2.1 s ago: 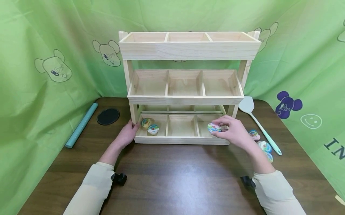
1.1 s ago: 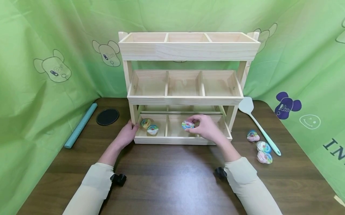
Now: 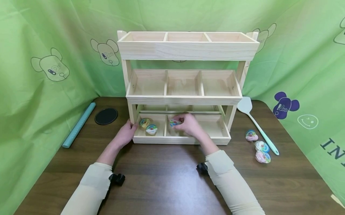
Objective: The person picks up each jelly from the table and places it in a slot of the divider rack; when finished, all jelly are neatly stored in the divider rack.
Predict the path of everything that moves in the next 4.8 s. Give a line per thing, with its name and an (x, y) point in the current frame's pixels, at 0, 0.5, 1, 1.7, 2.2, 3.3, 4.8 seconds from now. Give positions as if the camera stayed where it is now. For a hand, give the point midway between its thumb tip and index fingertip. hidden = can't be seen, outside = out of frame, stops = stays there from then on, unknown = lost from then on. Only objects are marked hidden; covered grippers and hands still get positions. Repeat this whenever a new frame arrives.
right hand: (175, 124) (173, 125) (172, 124) (172, 124) (174, 122) (204, 131) (249, 130)

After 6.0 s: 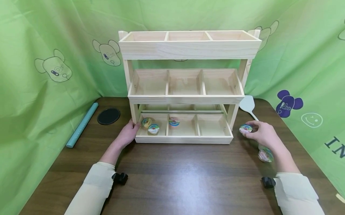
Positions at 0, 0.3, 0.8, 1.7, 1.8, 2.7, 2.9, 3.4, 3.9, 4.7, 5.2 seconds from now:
pink jelly cup: (246, 130) (243, 126) (236, 125) (211, 126) (209, 126) (191, 126) (188, 127) (183, 129) stops
right hand: (249, 129) (246, 126) (239, 125) (214, 128) (212, 127) (193, 128) (190, 129) (186, 130) (185, 131) (190, 127) (201, 128)

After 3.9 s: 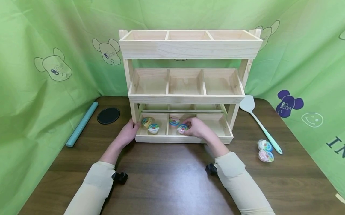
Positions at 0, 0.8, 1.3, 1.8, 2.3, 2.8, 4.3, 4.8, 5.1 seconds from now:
white and blue jelly cup: (265, 145) (265, 145) (265, 145) (265, 145) (265, 145) (265, 145) (262, 141) (254, 135) (247, 132)
right hand: (185, 130) (190, 126) (202, 128) (217, 130) (238, 129) (257, 132) (264, 141) (254, 135) (247, 132)

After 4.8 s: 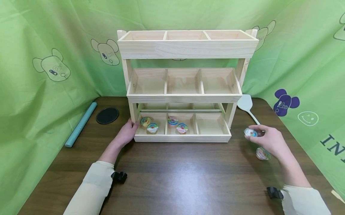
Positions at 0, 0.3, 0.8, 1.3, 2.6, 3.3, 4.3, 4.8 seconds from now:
white and blue jelly cup: (251, 133) (244, 131) (230, 127) (220, 126) (208, 126) (204, 122) stops
right hand: (251, 133) (244, 130) (231, 127) (221, 126) (208, 126) (203, 122) (216, 121) (231, 128)

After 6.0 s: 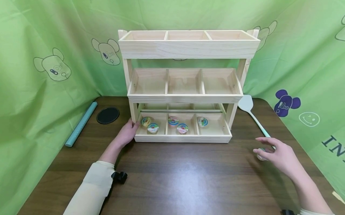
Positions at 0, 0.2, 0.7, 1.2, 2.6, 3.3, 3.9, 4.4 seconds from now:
pink jelly cup: (263, 154) (263, 154) (262, 154) (258, 152) (228, 130) (218, 127) (214, 128) (213, 129)
right hand: (259, 146) (259, 148) (263, 153) (260, 152) (229, 130) (219, 127) (215, 129) (213, 130)

